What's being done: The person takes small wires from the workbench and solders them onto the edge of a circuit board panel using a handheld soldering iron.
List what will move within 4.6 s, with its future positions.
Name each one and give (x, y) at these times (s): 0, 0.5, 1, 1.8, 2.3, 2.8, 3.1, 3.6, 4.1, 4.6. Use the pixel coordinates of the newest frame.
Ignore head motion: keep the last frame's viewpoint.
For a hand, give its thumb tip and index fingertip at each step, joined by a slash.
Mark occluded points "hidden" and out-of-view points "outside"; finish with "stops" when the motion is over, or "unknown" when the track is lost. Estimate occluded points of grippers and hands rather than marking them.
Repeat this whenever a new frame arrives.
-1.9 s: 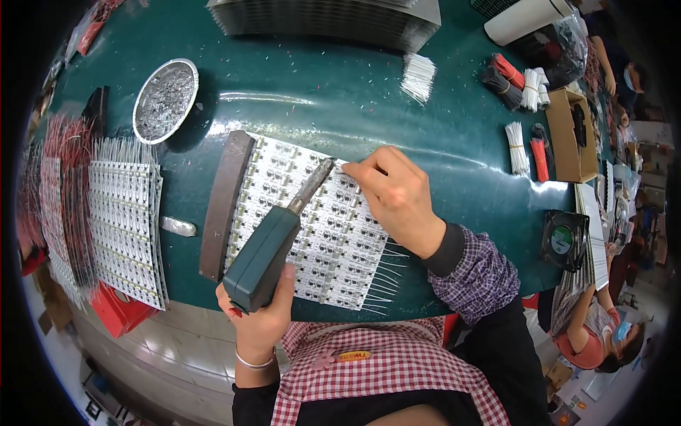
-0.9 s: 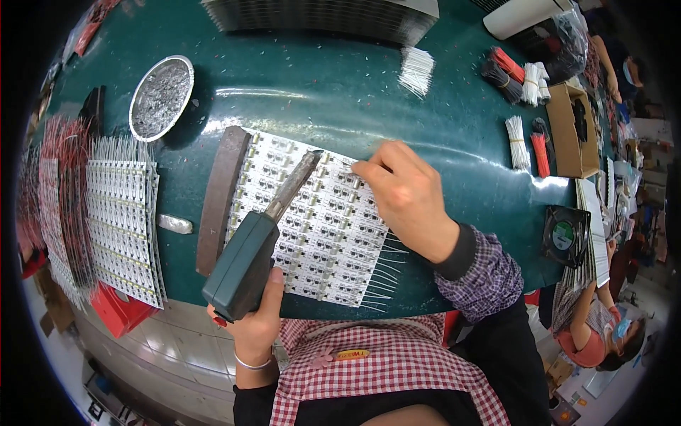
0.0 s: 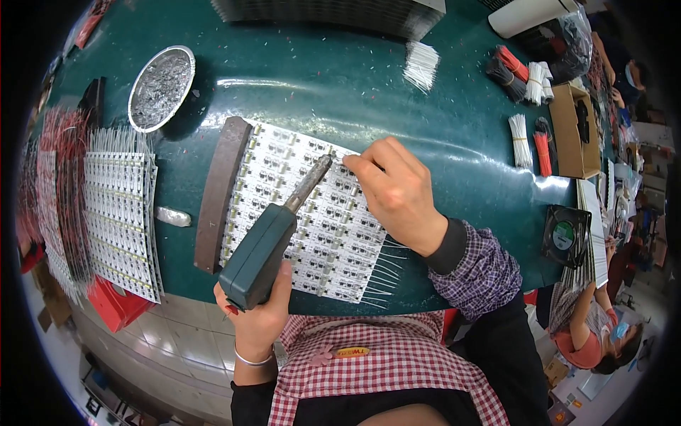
dark green soldering gun: (267, 243) (250, 249) (256, 255) (265, 256) (256, 261) (261, 261) (262, 261) (259, 260) (260, 259) (265, 259)
left hand: (285, 264)/(272, 255) (269, 270)/(249, 250) (275, 275)/(253, 257) (282, 272)/(270, 263) (278, 278)/(260, 265) (279, 279)/(266, 270) (280, 279)/(268, 272) (278, 279)/(258, 265) (277, 279)/(255, 262) (281, 277)/(268, 267)
right hand: (364, 175)/(355, 164) (367, 171)/(355, 161) (361, 180)/(349, 171) (360, 184)/(349, 171) (374, 190)/(360, 178) (359, 182)/(347, 177) (362, 186)/(348, 177) (364, 181)/(350, 174) (359, 184)/(351, 177) (358, 183)/(349, 176)

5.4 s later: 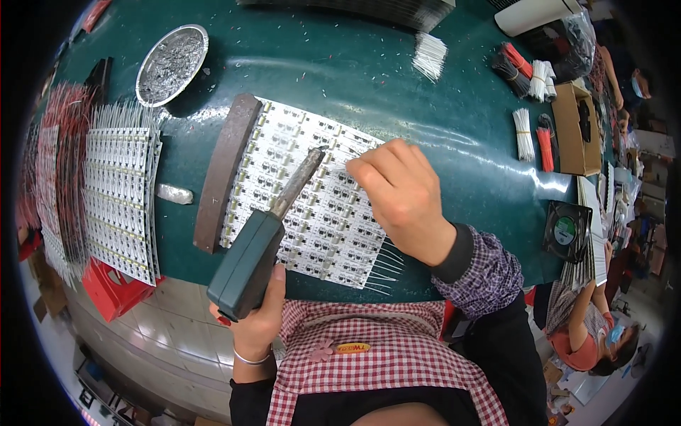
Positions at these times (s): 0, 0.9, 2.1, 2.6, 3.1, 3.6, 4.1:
dark green soldering gun: (254, 250) (270, 248) (263, 254) (269, 253) (256, 258) (260, 260) (267, 259)
left hand: (277, 268)/(260, 255) (283, 265)/(272, 254) (281, 273)/(267, 262) (281, 268)/(272, 261) (277, 273)/(263, 264) (277, 276)/(263, 265) (279, 274)/(269, 267)

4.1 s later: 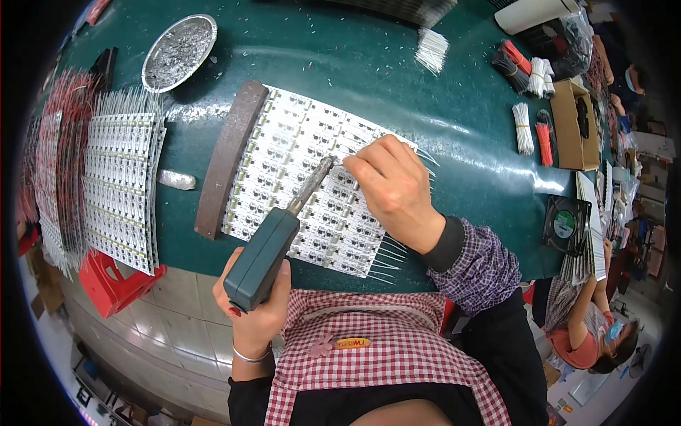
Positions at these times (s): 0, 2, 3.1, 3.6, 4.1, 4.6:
dark green soldering gun: (269, 246) (249, 258) (256, 264) (263, 262) (254, 266) (254, 267)
left hand: (281, 262)/(271, 255) (274, 273)/(258, 262) (275, 279)/(260, 266) (277, 281)/(267, 272) (273, 281)/(261, 273) (273, 282)/(260, 274)
right hand: (360, 177)/(355, 166) (372, 183)/(356, 173) (357, 187)/(349, 174) (358, 193)/(350, 182) (357, 193)/(349, 180) (354, 206)/(345, 192)

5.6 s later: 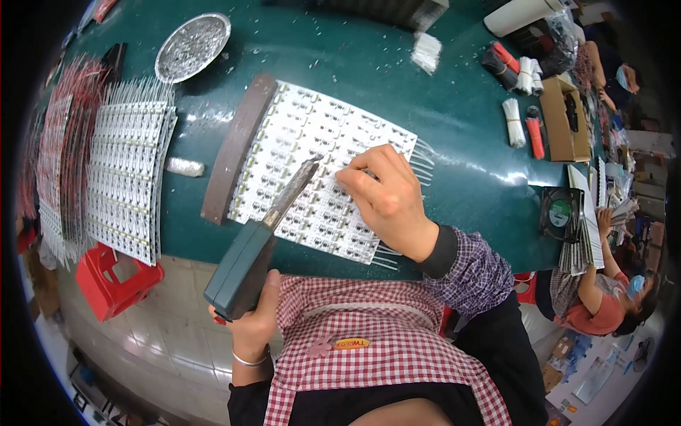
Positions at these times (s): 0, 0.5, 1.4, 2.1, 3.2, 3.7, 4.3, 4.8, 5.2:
dark green soldering gun: (247, 257) (248, 249) (239, 256) (260, 259) (256, 268) (261, 268) (258, 268) (264, 268) (258, 268)
small bunch of white wires: hidden (416, 62) (337, 188) (332, 182) (329, 193) stops
left hand: (272, 273)/(255, 261) (264, 268)/(247, 249) (265, 277)/(244, 253) (279, 279)/(266, 270) (275, 284)/(262, 276) stops
right hand: (353, 184)/(347, 177) (422, 68)/(427, 63) (354, 196)/(345, 188) (353, 192)/(342, 183) (352, 203)/(339, 192) stops

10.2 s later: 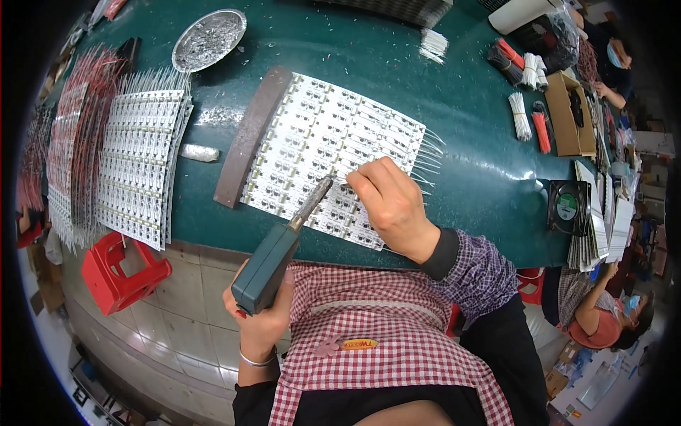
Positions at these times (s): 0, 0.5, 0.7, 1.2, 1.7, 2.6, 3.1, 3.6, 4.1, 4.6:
dark green soldering gun: (271, 255) (260, 263) (259, 264) (267, 262) (263, 266) (266, 261) (248, 269) (256, 273) (264, 269) (262, 271)
small bunch of white wires: (344, 179) (345, 180) (344, 188) (341, 188) (340, 188) (343, 187) (352, 192) (340, 192) stops
left hand: (286, 276)/(276, 266) (281, 282)/(264, 263) (280, 281)/(269, 267) (283, 283)/(273, 273) (280, 283)/(272, 273) (284, 280)/(273, 268) (270, 286)/(256, 267) (278, 287)/(266, 277) (281, 286)/(271, 276) (280, 289)/(271, 276)
right hand: (363, 195)/(354, 177) (362, 195)/(355, 177) (362, 202)/(355, 185) (360, 203)/(351, 187) (359, 203)/(350, 187) (362, 204)/(352, 187) (372, 210)/(363, 192) (359, 205)/(347, 192) stops

